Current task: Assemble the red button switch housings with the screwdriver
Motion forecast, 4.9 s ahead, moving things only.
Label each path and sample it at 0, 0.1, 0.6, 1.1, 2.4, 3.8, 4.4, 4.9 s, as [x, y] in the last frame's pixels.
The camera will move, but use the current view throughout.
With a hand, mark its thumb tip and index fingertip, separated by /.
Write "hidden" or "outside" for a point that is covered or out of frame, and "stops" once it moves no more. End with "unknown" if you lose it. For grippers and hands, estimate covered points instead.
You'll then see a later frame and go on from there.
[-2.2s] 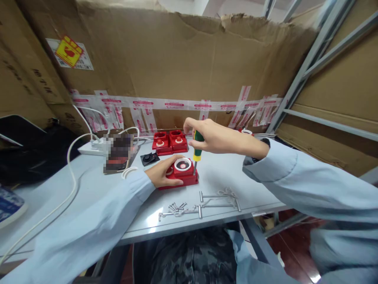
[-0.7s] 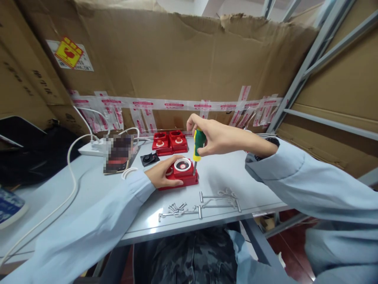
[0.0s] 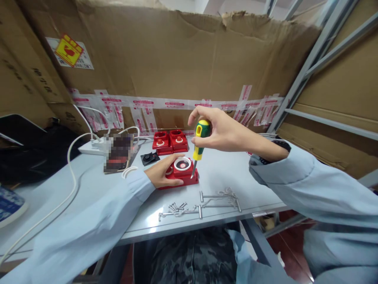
green and yellow screwdriver: [198, 150] [197, 153] [198, 156] [202, 139] [194, 143] stops
left hand: [182, 181]/[186, 155] [183, 182]/[187, 155] [189, 206]/[184, 201] [184, 180]/[184, 155] [186, 182]/[187, 159] stops
right hand: [197, 140]/[191, 128] [193, 142]/[189, 131] [196, 145]/[191, 134] [199, 128]/[200, 128] [188, 127]/[191, 125] [193, 141]/[185, 130] [195, 140]/[185, 132] [191, 134]/[189, 123]

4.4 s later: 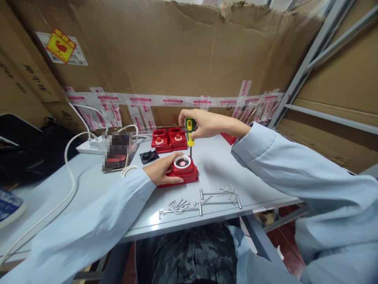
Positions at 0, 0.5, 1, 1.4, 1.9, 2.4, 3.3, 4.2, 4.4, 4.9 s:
green and yellow screwdriver: [191, 139] [193, 139] [194, 139] [192, 139] [190, 137] [190, 136] [191, 154] [181, 146] stops
red housing cover with white ring: [180, 167] [180, 167] [180, 167] [180, 167] [180, 167] [180, 167] [180, 167] [185, 163] stops
red housing base plate: [182, 179] [182, 179] [182, 179] [182, 179] [182, 179] [182, 179] [182, 179] [188, 172] stops
left hand: [182, 180]/[186, 156] [182, 180]/[185, 156] [181, 180]/[185, 157] [181, 179]/[184, 155] [181, 179]/[184, 156] [181, 179]/[184, 155] [186, 197]/[183, 196] [185, 177]/[184, 154] [186, 176]/[184, 160] [187, 176]/[187, 160]
right hand: [192, 136]/[182, 128] [188, 130]/[185, 119] [188, 135]/[183, 123] [187, 137]/[188, 121] [184, 130]/[185, 119] [188, 133]/[184, 115] [188, 153]/[182, 131] [176, 143]/[177, 129] stops

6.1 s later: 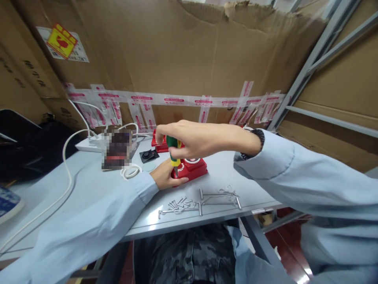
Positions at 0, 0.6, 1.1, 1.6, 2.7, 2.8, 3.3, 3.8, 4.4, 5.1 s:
green and yellow screwdriver: [174, 156] [175, 155] [176, 155] [180, 155] [175, 151] [174, 153] [173, 152] [175, 151] [174, 152] [176, 149]
left hand: [188, 178]/[187, 163] [188, 178]/[188, 163] [188, 179]/[188, 162] [187, 179]/[189, 164] [183, 163]/[178, 157] [182, 164]/[178, 154] [178, 158]/[174, 159] [179, 159]/[174, 158] [179, 162]/[175, 155] [176, 177]/[173, 175]
right hand: [167, 153]/[165, 148] [166, 144]/[166, 141] [174, 149]/[158, 147] [169, 144]/[166, 136] [161, 144]/[167, 132] [167, 148]/[164, 136] [169, 147]/[159, 139] [168, 145]/[164, 135] [171, 147]/[162, 134] [176, 144]/[166, 127]

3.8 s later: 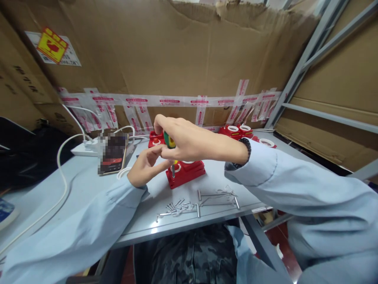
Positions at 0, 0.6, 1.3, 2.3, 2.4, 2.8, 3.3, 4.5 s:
green and yellow screwdriver: [171, 153] [170, 154] [172, 151] [196, 131] [193, 130] [175, 140] [175, 141] hidden
left hand: [176, 161]/[171, 160] [176, 164]/[171, 157] [174, 179]/[171, 176] [174, 186]/[176, 179] [172, 179]/[174, 165] [177, 183]/[175, 168] [178, 184]/[174, 170] [181, 181]/[179, 166]
right hand: [164, 148]/[159, 138] [167, 150]/[157, 136] [172, 146]/[161, 129] [192, 120]/[198, 106] [188, 119]/[194, 105] [170, 132]/[169, 121] [170, 134]/[170, 124] unknown

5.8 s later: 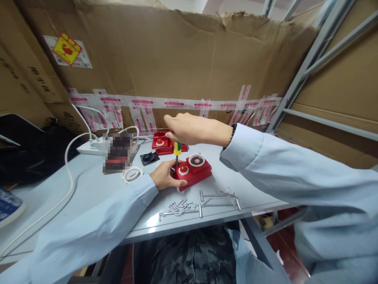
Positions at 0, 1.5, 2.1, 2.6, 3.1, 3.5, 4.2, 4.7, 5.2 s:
green and yellow screwdriver: [178, 148] [177, 147] [177, 146] [176, 145] [173, 144] [173, 144] [173, 142] [175, 138] [202, 130]
left hand: [186, 182]/[185, 165] [186, 182]/[186, 165] [177, 157]/[179, 156] [180, 155]/[179, 148] [178, 150]/[176, 146] [178, 150]/[174, 148] [177, 165]/[175, 165] [177, 161]/[174, 163] [182, 202]/[182, 201]
right hand: [170, 135]/[172, 133] [174, 141]/[162, 131] [172, 136]/[165, 125] [169, 137]/[165, 127] [167, 143]/[164, 130] [169, 141]/[165, 130] [172, 139]/[166, 127] [170, 128]/[163, 113] [196, 110]/[196, 92]

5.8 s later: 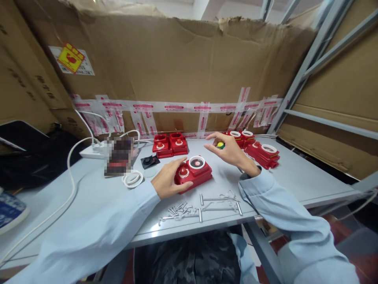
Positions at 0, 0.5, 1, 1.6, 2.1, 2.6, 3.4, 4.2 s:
green and yellow screwdriver: [221, 148] [226, 156] [241, 153] [239, 154] [239, 154] [238, 155] [231, 156] [218, 140]
red housing cover with white ring: [193, 168] [189, 150] [210, 136] [209, 138] [209, 137] [209, 138] [200, 148] [199, 144]
small black fan with pink center: [197, 163] [197, 163] [197, 163] [197, 165] [163, 153] [146, 160] stops
left hand: [190, 183]/[187, 158] [186, 161]/[180, 143] [193, 171]/[189, 154] [195, 168]/[191, 168] [162, 154]/[154, 155] [147, 156]/[140, 151] [181, 158]/[182, 145] [192, 147]/[194, 133]
right hand: [204, 146]/[205, 141] [206, 153]/[202, 136] [219, 139]/[218, 127] [218, 140]/[217, 130] [217, 139]/[217, 131] [216, 141]/[217, 131] [209, 152]/[208, 134] [202, 149]/[198, 127]

